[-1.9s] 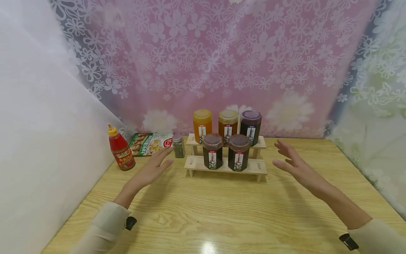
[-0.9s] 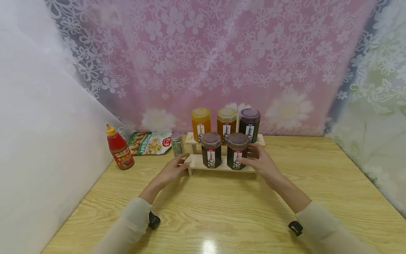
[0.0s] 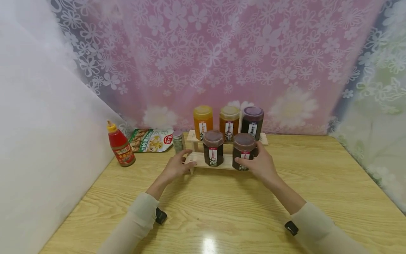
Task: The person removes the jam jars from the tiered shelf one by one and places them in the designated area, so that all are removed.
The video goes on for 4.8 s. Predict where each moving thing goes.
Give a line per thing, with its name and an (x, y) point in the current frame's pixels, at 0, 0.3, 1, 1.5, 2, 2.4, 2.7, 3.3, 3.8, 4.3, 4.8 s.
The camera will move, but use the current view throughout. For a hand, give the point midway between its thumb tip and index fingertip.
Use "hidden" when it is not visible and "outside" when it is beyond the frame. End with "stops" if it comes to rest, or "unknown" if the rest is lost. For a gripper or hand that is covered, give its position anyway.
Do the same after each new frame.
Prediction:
dark red jam jar: (244, 152) (251, 156) (274, 157) (291, 159) (305, 164) (313, 163) (317, 159) (322, 157) stops
right hand: (246, 150) (253, 154) (276, 155) (293, 156) (309, 161) (319, 160) (324, 157) (329, 153) (330, 151) (334, 135) (318, 140)

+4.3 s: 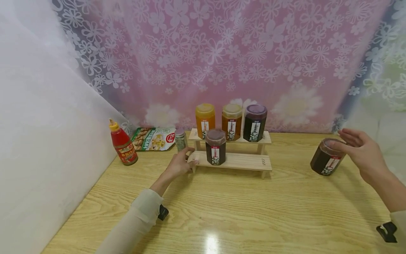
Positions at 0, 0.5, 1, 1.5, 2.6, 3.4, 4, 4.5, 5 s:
dark red jam jar: (216, 147) (216, 147) (216, 147) (216, 147) (216, 147) (216, 147) (219, 148) (234, 149) (255, 149)
right hand: (339, 133) (323, 139) (295, 146) (272, 155) (231, 151) (218, 148) (221, 149) (236, 150) (256, 150)

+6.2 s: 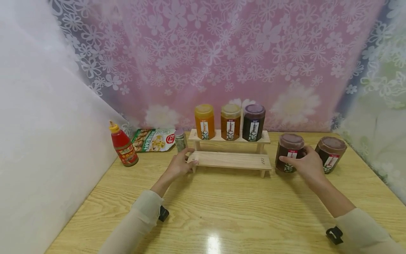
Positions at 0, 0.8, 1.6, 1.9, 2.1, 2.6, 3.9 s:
right hand: (292, 150) (296, 154) (296, 152) (296, 150) (296, 147) (295, 133) (257, 123)

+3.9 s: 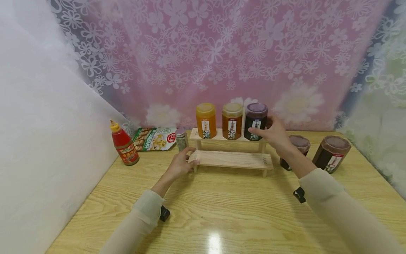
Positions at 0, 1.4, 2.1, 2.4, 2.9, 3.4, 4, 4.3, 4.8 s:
dark purple jam jar: (256, 122) (267, 132) (280, 148) (288, 157) (297, 168) (313, 176) (337, 175) (344, 175) (348, 175)
right hand: (259, 122) (267, 129) (280, 145) (290, 150) (299, 162) (321, 167) (341, 167) (350, 168) (354, 168)

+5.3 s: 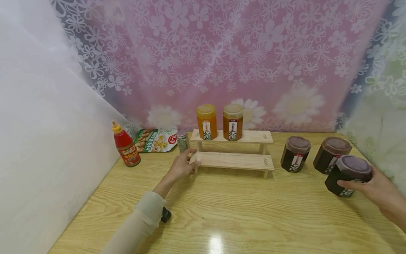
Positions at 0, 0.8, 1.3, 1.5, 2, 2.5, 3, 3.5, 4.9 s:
amber jam jar: (233, 123) (233, 123) (233, 123) (233, 123) (233, 123) (233, 123) (233, 123) (233, 123) (251, 134)
right hand: (350, 168) (358, 151) (323, 147) (310, 142) (282, 128) (259, 124) (241, 122) (235, 120) (250, 131)

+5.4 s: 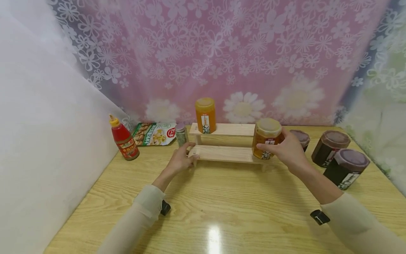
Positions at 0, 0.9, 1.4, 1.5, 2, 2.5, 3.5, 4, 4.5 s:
amber jam jar: (266, 139) (296, 162) (300, 170) (301, 170) (304, 169) (305, 168) (302, 171) stops
right hand: (266, 135) (296, 157) (303, 165) (303, 166) (306, 167) (308, 164) (311, 144) (293, 135) (263, 129)

